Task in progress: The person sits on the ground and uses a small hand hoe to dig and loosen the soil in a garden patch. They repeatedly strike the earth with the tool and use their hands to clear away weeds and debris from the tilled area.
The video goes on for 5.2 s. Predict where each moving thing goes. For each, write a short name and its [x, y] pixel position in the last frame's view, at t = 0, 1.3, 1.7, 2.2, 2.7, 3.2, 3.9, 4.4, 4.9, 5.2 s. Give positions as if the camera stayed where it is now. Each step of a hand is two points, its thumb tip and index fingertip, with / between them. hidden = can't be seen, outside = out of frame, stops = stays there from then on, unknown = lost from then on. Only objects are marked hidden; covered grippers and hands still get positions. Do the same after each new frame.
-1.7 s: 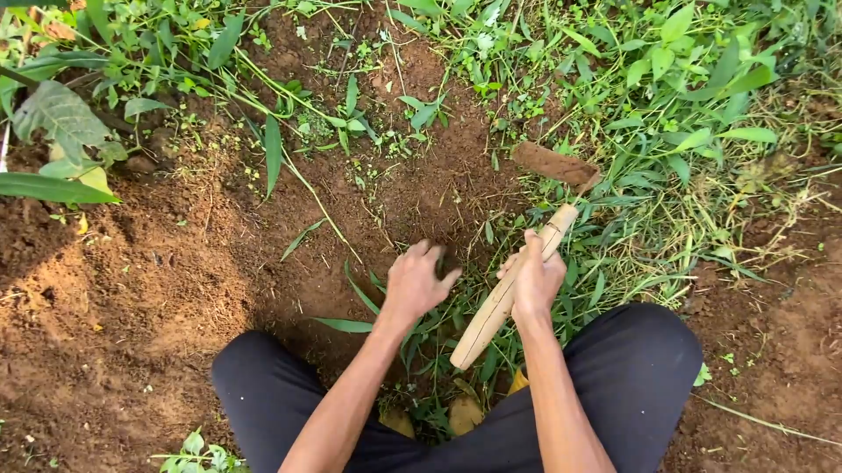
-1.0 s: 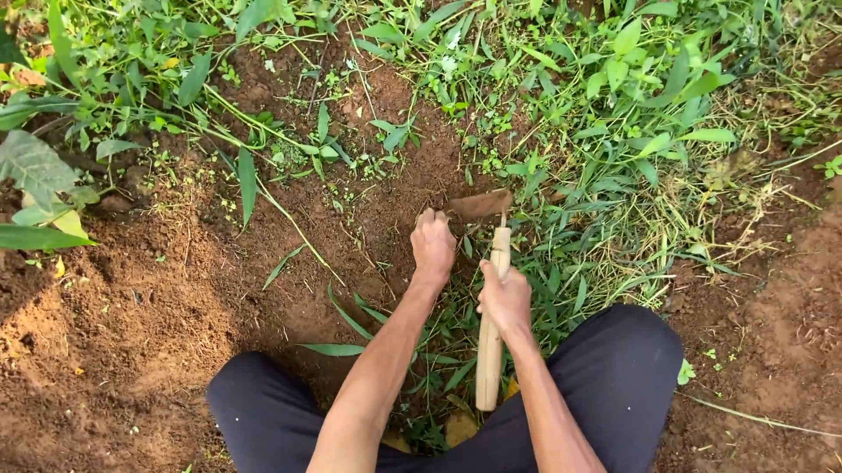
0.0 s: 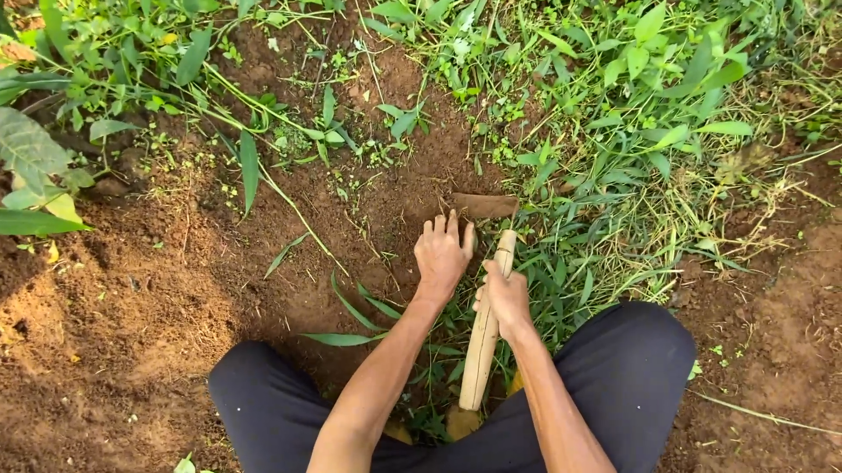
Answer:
small hand hoe with wooden handle: [503, 259] [527, 251] [529, 248] [518, 235] [524, 230] [499, 226] [496, 233] [522, 221] [483, 241] [479, 234]
left hand: [472, 227]/[454, 215] [446, 228]/[444, 229] [434, 237]/[432, 237] [441, 289]/[444, 284] [434, 195]/[438, 193] [431, 206]/[431, 198] [424, 201]/[426, 199] stops
right hand: [486, 267]/[482, 282] [511, 258]/[503, 270] [511, 256]/[504, 265] [499, 238]/[495, 251] [505, 238]/[501, 249] [484, 234]/[482, 247] [484, 241]/[486, 251] [505, 227]/[495, 236] [470, 250]/[465, 263] [465, 249]/[462, 256]

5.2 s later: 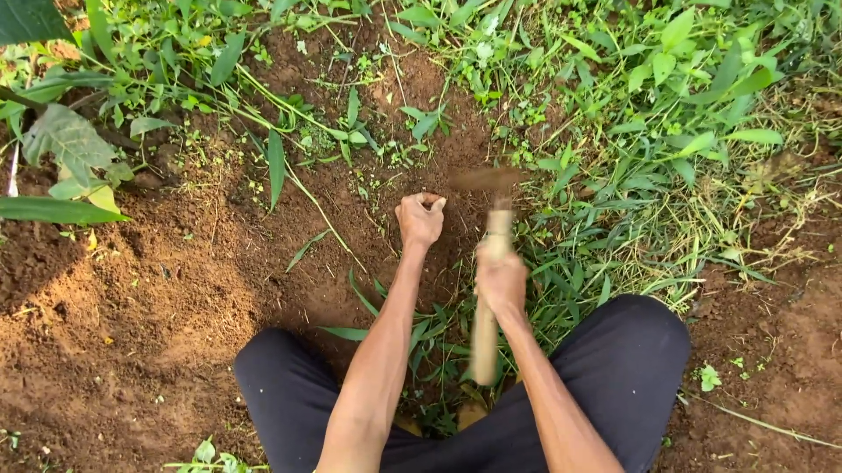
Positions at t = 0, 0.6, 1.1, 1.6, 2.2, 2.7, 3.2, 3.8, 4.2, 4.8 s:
small hand hoe with wooden handle: [497, 236] [507, 228] [555, 224] [552, 221] [517, 228] [522, 240] [536, 223] [538, 208] [513, 214] [564, 182]
left hand: [441, 204]/[441, 203] [440, 210]/[440, 207] [461, 274]/[459, 263] [469, 196]/[469, 195] [458, 207]/[457, 201] [451, 293]/[458, 289] [464, 197]/[459, 195] stops
right hand: [482, 250]/[479, 258] [492, 240]/[489, 248] [536, 225]/[531, 239] [537, 226]/[530, 240] [504, 239]/[502, 247] [508, 251]/[512, 261] [515, 234]/[511, 247] [519, 220]/[516, 229] [499, 230]/[502, 240] [552, 196]/[545, 205]

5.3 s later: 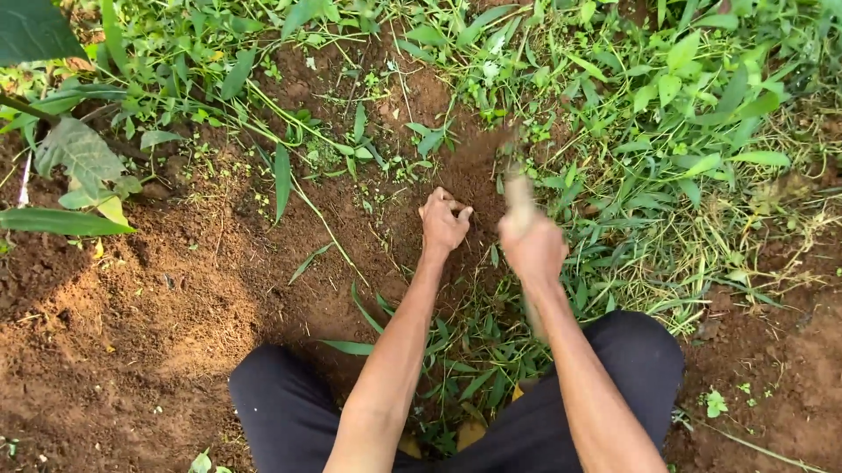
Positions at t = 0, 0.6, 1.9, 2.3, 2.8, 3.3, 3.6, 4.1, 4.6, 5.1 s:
small hand hoe with wooden handle: [520, 202] [511, 225] [556, 220] [554, 218] [552, 211] [517, 234] [502, 228] [542, 211] [548, 182] [505, 247]
left hand: [469, 212]/[465, 213] [469, 212]/[466, 214] [463, 191]/[463, 193] [461, 190]/[459, 193] [453, 217]/[449, 222] [443, 239]/[440, 238] stops
right hand: [510, 214]/[503, 241] [494, 248]/[503, 258] [540, 233]/[540, 243] [536, 229]/[535, 237] [533, 217]/[531, 223] [501, 246]/[503, 253] [486, 241]/[488, 255] [526, 215]/[517, 234] [525, 193]/[516, 202] [490, 262]/[490, 272]

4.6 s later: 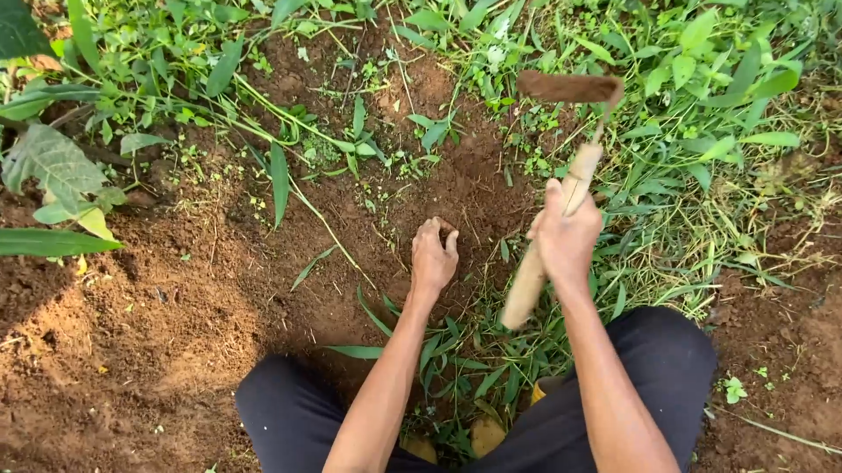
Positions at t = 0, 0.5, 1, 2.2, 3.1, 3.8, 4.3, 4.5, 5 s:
small hand hoe with wooden handle: [578, 175] [525, 243] [554, 223] [573, 225] [575, 231] [554, 238] [558, 239] [563, 242] [603, 122]
left hand: [453, 235]/[451, 235] [459, 233]/[454, 234] [468, 190]/[471, 182] [451, 203]/[452, 200] [493, 317]/[477, 297] [479, 215]/[469, 201] [473, 217]/[466, 200] [476, 249]/[469, 226] [465, 277]/[460, 265]
right hand: [552, 188]/[542, 197] [510, 259]/[510, 269] [536, 233]/[530, 243] [554, 225]/[545, 234] [558, 238]/[554, 247] [540, 249]/[538, 260] [546, 248]/[542, 260] [546, 248]/[540, 264] [582, 135]/[577, 151]

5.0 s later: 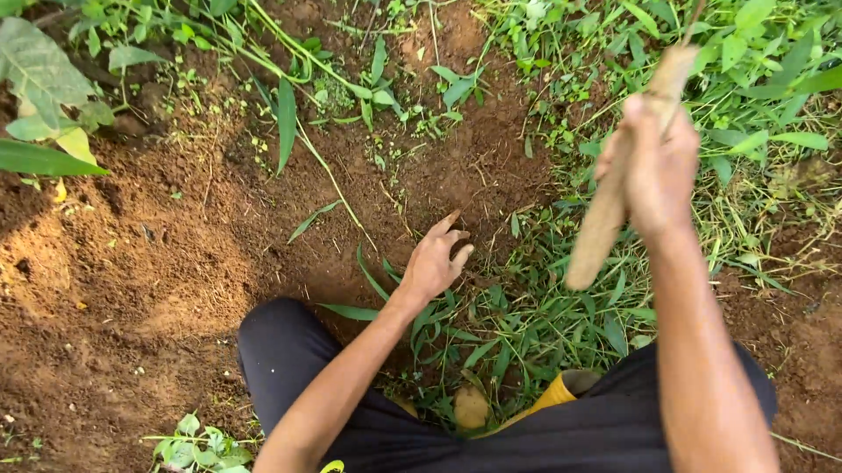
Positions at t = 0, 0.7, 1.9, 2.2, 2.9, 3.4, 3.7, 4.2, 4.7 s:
small hand hoe with wooden handle: [662, 89] [566, 182] [564, 199] [624, 132] [624, 140] [568, 179] [578, 168] [567, 189] [560, 194]
left hand: [471, 249]/[466, 236] [453, 239]/[456, 227] [440, 233]/[445, 221] [466, 239]/[472, 231] [473, 230]/[488, 210] [478, 217]/[470, 208] [476, 221]/[471, 213] [479, 222]/[468, 218] [492, 288]/[487, 284]
right hand: [634, 102]/[624, 121] [561, 219]/[576, 225] [568, 228]/[581, 236] [602, 156]/[607, 171] [612, 165]/[618, 181] [572, 206]/[581, 211] [569, 196]/[575, 205] [567, 220]/[584, 225] [568, 220]/[575, 220]

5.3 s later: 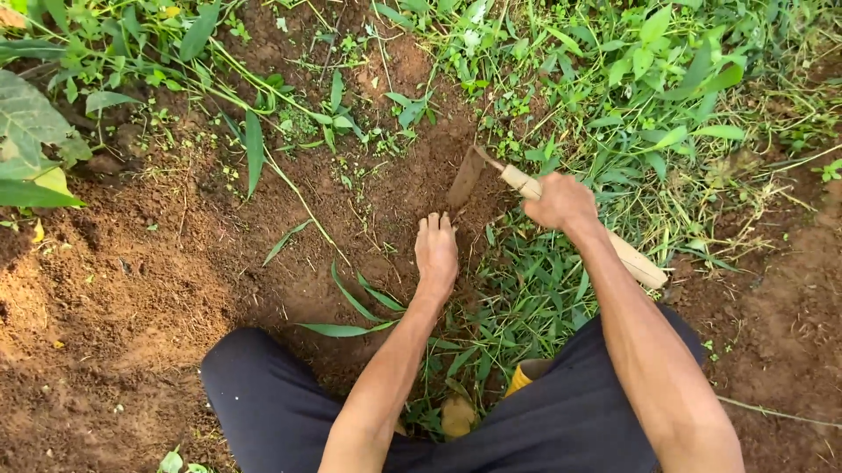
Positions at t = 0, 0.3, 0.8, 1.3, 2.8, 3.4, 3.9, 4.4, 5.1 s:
small hand hoe with wooden handle: [524, 184] [527, 166] [512, 195] [502, 198] [543, 176] [517, 217] [531, 191] [539, 175] [518, 210]
left hand: [453, 233]/[446, 220] [452, 244]/[452, 244] [447, 243]/[445, 242] [454, 250]/[455, 251] [436, 251]/[434, 250] [443, 262]/[443, 261] [435, 271]/[432, 271] [427, 264]/[427, 265] [428, 298]/[427, 300]
right hand: [529, 212]/[538, 210] [527, 196]/[537, 199] [520, 219]/[534, 217] [515, 224]/[528, 221] [546, 205]/[557, 209] [521, 242]/[537, 238] [540, 212]/[547, 218] [536, 200]/[547, 209] [510, 229]/[507, 237]

